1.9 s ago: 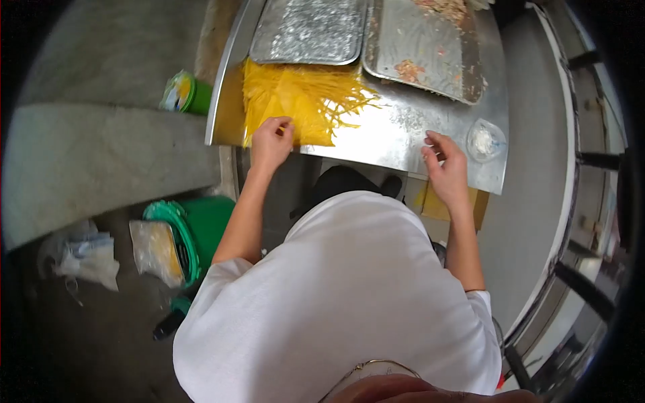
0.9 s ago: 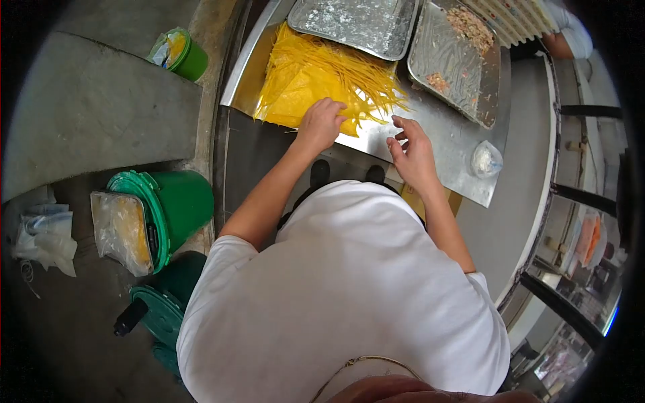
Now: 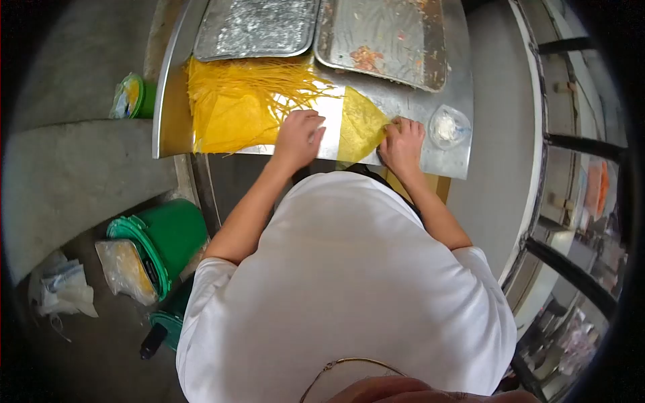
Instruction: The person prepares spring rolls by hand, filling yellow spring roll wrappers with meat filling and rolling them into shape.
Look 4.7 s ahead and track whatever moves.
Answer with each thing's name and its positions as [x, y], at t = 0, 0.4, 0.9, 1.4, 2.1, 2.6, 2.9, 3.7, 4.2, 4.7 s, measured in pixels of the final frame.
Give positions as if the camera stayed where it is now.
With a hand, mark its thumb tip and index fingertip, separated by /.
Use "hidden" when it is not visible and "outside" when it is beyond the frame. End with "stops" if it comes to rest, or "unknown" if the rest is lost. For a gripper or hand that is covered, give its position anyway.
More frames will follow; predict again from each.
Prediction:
portion of meat filling: [365, 57] [365, 57] [365, 57] [357, 60] [357, 64] [351, 126] [355, 128] [355, 127] [359, 127] [361, 129]
left hand: [323, 130]/[322, 119] [346, 122]/[356, 111] [342, 133]/[348, 124] [337, 139]/[338, 131] [337, 140]/[337, 132] [338, 140]/[335, 124] stops
right hand: [387, 136]/[387, 130] [399, 151]/[395, 139] [398, 72]/[395, 62] [360, 66]/[357, 70] [349, 61]/[345, 66] [354, 130]/[350, 126] [360, 131]/[362, 128] [369, 133]/[367, 126] [377, 127]/[372, 121] [384, 124]/[379, 114]

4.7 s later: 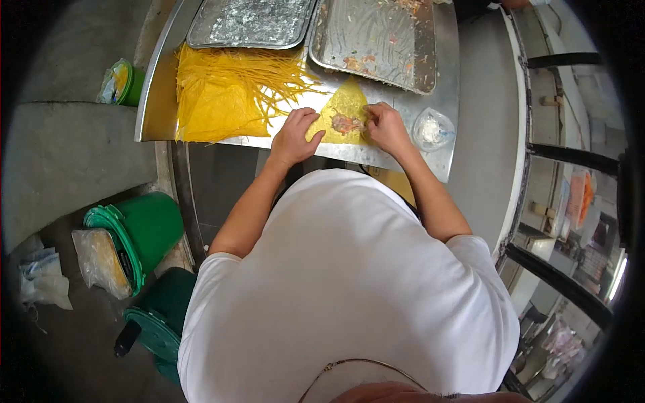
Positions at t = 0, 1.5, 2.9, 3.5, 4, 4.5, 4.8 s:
yellow spring roll wrapper: [343, 116] [350, 118] [349, 126] [357, 129] [357, 131] [361, 126] [364, 130]
left hand: [321, 133]/[317, 117] [335, 131]/[327, 130] [335, 165]/[346, 133] [347, 148]/[349, 141] [346, 149]/[346, 138] [349, 138]/[350, 128] [349, 142]/[354, 129]
right hand: [369, 122]/[365, 113] [369, 137]/[369, 138] [358, 163]/[353, 136] [357, 151]/[355, 143] [354, 153]/[355, 142] [357, 145]/[360, 138] [405, 140]/[406, 128]

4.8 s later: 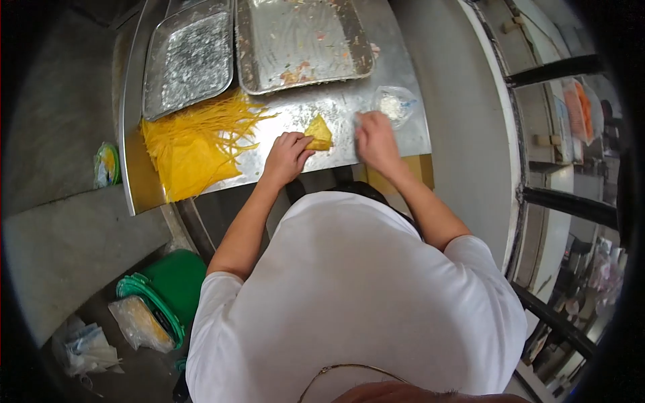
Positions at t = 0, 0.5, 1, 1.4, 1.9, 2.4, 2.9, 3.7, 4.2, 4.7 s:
yellow spring roll wrapper: [319, 136] [321, 140] [318, 142] [317, 139] [316, 131] [323, 119] [310, 122] [164, 100] [166, 98] [165, 105]
left hand: [311, 152]/[310, 138] [315, 157]/[313, 143] [314, 156]/[313, 144] [314, 154]/[313, 142] [314, 139]/[311, 126] [312, 122]/[314, 110] [241, 144]/[235, 137] [198, 155]/[191, 150] stops
right hand: [361, 129]/[358, 117] [406, 118]/[393, 100] [339, 135]/[318, 126] [331, 154]/[325, 142] [325, 139]/[324, 128] [343, 115]/[342, 100] [317, 128]/[309, 117] [165, 91]/[171, 89] [167, 100]/[173, 90] [170, 102]/[169, 100]

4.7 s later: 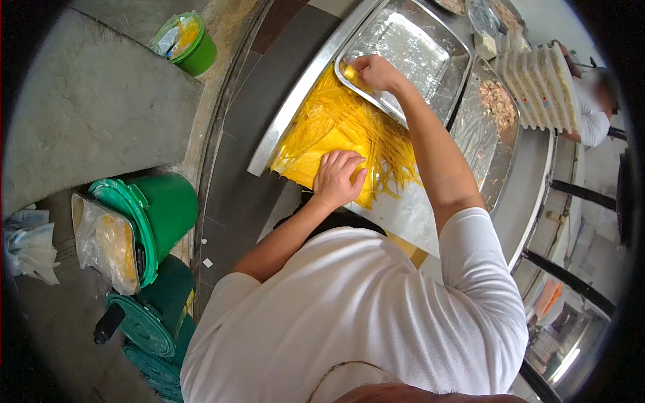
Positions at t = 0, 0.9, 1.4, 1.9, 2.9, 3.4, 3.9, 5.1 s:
yellow spring roll wrapper: [351, 73] [363, 84] stops
yellow spring roll wrapper: hidden [341, 161] [339, 162] [423, 182] [430, 208] [427, 214] [408, 221] [331, 218]
left hand: [365, 171]/[362, 160] [358, 184]/[354, 178] [344, 155]/[335, 152] [417, 198]/[422, 191] [411, 204]/[410, 197] [413, 214]/[413, 207] [413, 204]/[410, 201] [316, 198]/[322, 195]
right hand: [359, 77]/[352, 70] [424, 192]/[418, 182] [442, 232]/[438, 222] [458, 239]/[456, 230] [424, 237]/[428, 224] [422, 215]/[422, 200] [429, 214]/[425, 211] [472, 171]/[467, 164]

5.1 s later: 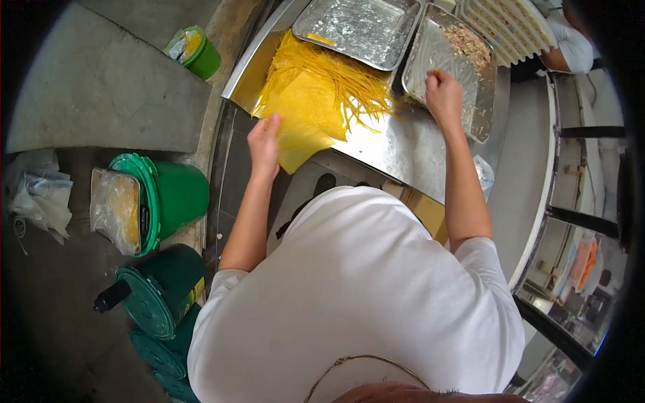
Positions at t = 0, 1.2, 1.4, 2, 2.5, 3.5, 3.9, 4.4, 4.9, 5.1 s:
yellow spring roll wrapper: [298, 139] [413, 149] stops
portion of meat filling: hidden hidden hidden [426, 106] [432, 109] [435, 106] [418, 97] [417, 95] [412, 142] [407, 148]
left hand: [277, 114]/[285, 116] [395, 146]/[393, 133] [391, 154]/[390, 133] [393, 153]/[396, 142] [392, 152]/[396, 141] [389, 152]/[392, 145] stops
right hand: [431, 77]/[427, 75] [430, 161]/[431, 166] [439, 168]/[442, 164] [425, 98]/[428, 96] [436, 110]/[429, 110] [433, 110]/[431, 108] [415, 98]/[412, 100] [417, 94]/[412, 97] [412, 149]/[410, 142] [409, 157]/[406, 149]

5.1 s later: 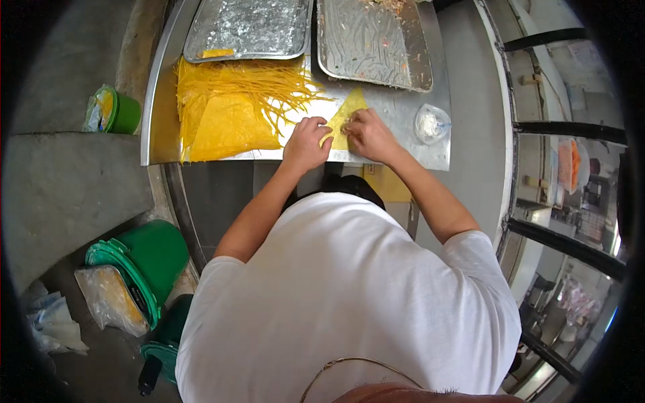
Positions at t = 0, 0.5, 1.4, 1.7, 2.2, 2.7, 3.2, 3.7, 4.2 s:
right hand: [352, 137]/[346, 130] [354, 132]/[354, 130] [358, 133]/[363, 135] [362, 134]/[363, 131] [351, 133]/[359, 128] [348, 135]/[356, 122] [375, 121]/[371, 115] [408, 82]/[403, 76] [344, 74]/[354, 79]

